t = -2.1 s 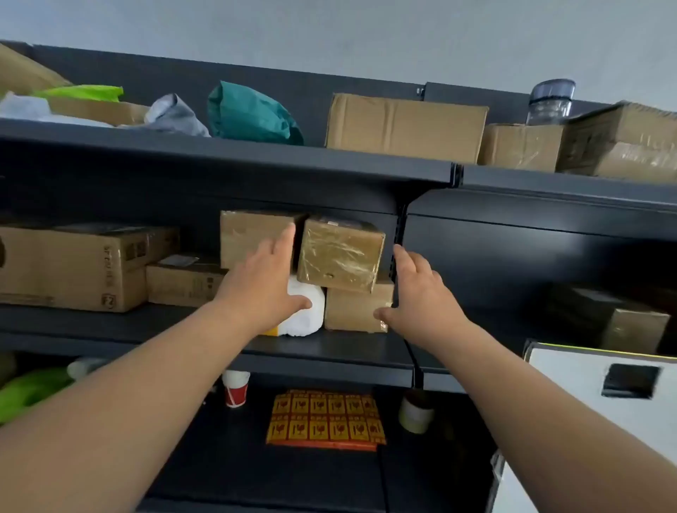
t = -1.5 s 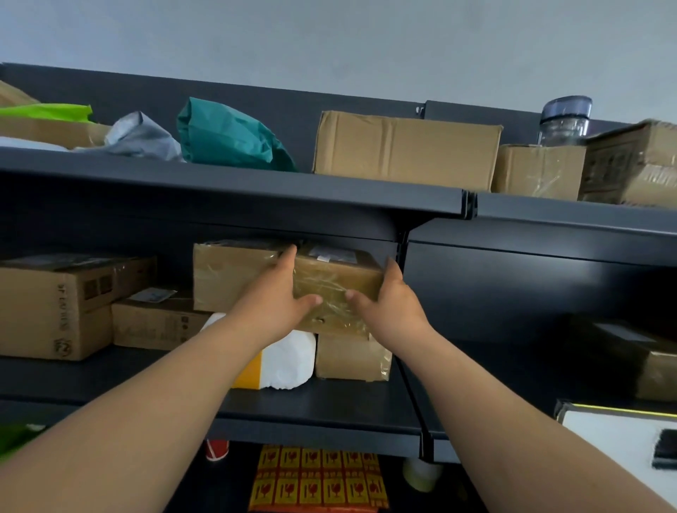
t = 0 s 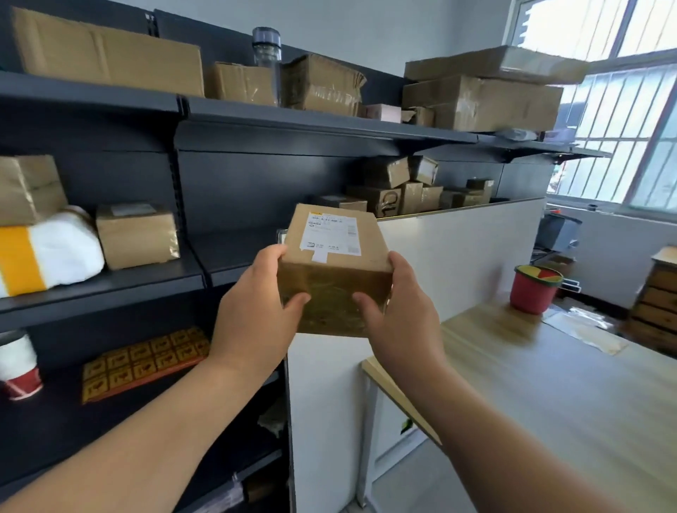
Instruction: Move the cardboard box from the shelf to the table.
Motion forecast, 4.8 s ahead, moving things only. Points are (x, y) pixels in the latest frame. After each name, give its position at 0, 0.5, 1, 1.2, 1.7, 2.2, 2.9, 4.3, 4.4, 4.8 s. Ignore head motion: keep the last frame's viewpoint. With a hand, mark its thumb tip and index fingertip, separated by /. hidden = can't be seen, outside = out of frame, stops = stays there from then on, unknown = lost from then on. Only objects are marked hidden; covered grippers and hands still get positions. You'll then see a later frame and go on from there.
small cardboard box with yellowish tape: (334, 270) (473, 302) (507, 327) (505, 339) (493, 331) (504, 324) stops
small cardboard box with handwritten number: (137, 235) (137, 235) (137, 235) (137, 235) (137, 235) (137, 235) (137, 235) (145, 227) (146, 228) (166, 213)
left hand: (310, 290)/(293, 245) (467, 310)/(459, 279) (505, 326)/(492, 307) (503, 339)/(490, 320) (495, 337)/(486, 332) (492, 322)/(479, 307) (379, 270)/(368, 241) (136, 231)/(101, 205) (135, 230)/(106, 208) (167, 223)/(146, 209)
right hand: (354, 293)/(381, 250) (494, 316)/(515, 289) (527, 335)/(536, 318) (522, 345)/(530, 330) (514, 346)/(523, 331) (510, 326)/(520, 316) (384, 269)/(385, 248) (151, 226)/(165, 215) (158, 226)/(169, 218) (188, 216)/(190, 195)

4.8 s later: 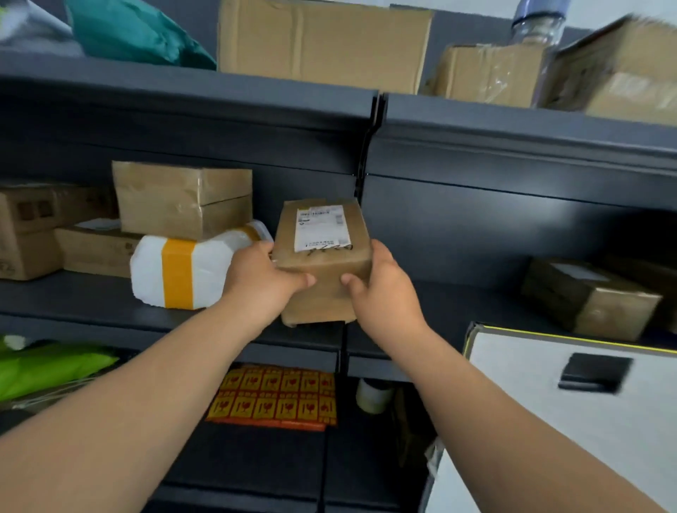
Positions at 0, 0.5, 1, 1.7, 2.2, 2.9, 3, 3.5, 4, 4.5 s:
small cardboard box with handwritten number: (322, 259) (437, 327) outside outside outside outside stops
left hand: (317, 275)/(298, 251) (424, 391)/(368, 290) outside outside outside outside outside (361, 504)/(334, 365) (107, 333)/(75, 237) (155, 198)/(102, 136)
right hand: (346, 270)/(358, 240) (489, 404)/(537, 332) outside outside outside outside outside (474, 492)/(486, 409) (212, 318)/(250, 260) (178, 185)/(211, 154)

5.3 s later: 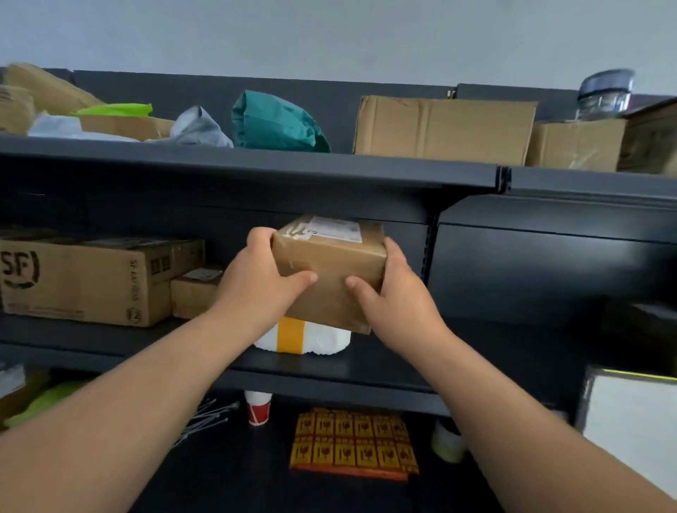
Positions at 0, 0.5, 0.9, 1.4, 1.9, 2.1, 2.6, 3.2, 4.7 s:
cardboard box with torn white label: (331, 271) (553, 389) outside outside outside outside outside stops
white parcel with orange tape: (303, 334) (303, 334) (303, 334) (303, 334) (303, 334) (303, 334) (303, 334) (303, 334) (302, 306)
left hand: (316, 269)/(282, 232) (557, 423)/(493, 320) outside outside outside outside outside outside/(542, 486) (298, 318)/(272, 283)
right hand: (347, 273)/(377, 228) (621, 450)/outside outside outside outside outside outside outside (308, 321)/(338, 289)

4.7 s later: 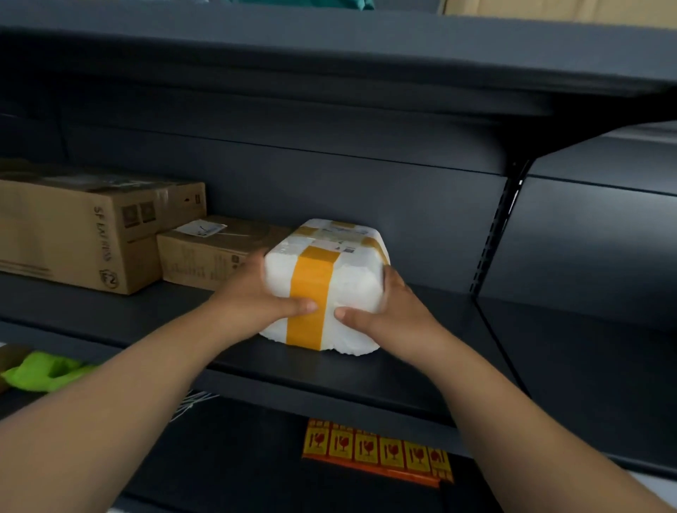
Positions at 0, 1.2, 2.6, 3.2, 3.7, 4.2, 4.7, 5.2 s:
white parcel with orange tape: (326, 286) hidden outside outside outside stops

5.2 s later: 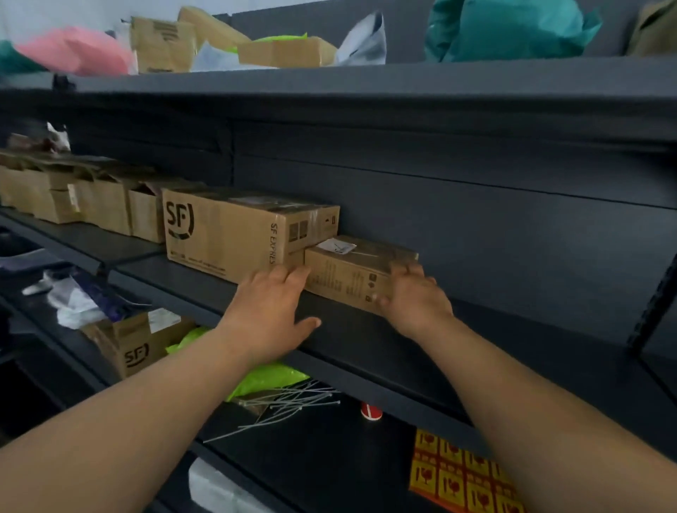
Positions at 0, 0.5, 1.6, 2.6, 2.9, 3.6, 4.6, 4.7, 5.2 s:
flat printed cardboard box: (354, 273) (391, 292) outside hidden hidden hidden hidden hidden hidden
left hand: (323, 316)/(309, 258) (353, 287)/(330, 239) outside/(605, 395) unknown
right hand: (375, 292)/(393, 260) (427, 300)/(436, 269) outside unknown

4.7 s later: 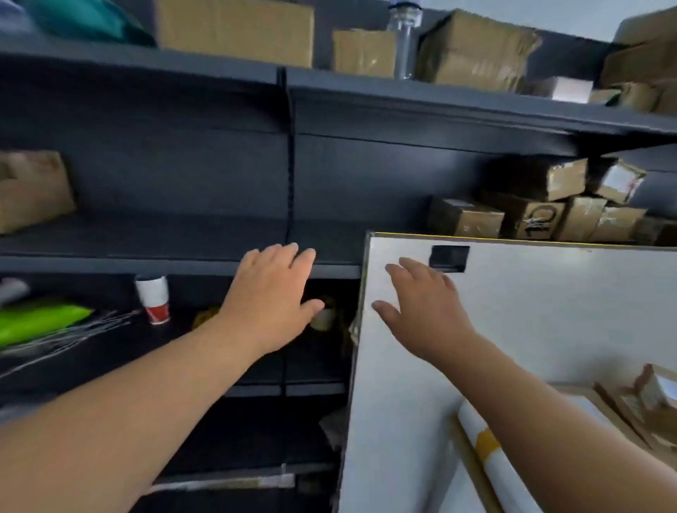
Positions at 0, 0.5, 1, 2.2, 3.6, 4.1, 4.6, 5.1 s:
large SF Express cardboard box: (34, 190) (34, 190) (34, 190) (117, 227) (504, 449) (586, 460) (565, 428) (536, 428)
left hand: (329, 298)/(316, 241) outside outside outside (324, 360)/(335, 307) (488, 362)/(478, 317) (517, 374)/(498, 326) (545, 416)/(511, 370)
right hand: (370, 297)/(385, 262) (13, 270)/(49, 211) outside outside/(8, 156) outside (631, 485)/outside (671, 458)/outside outside

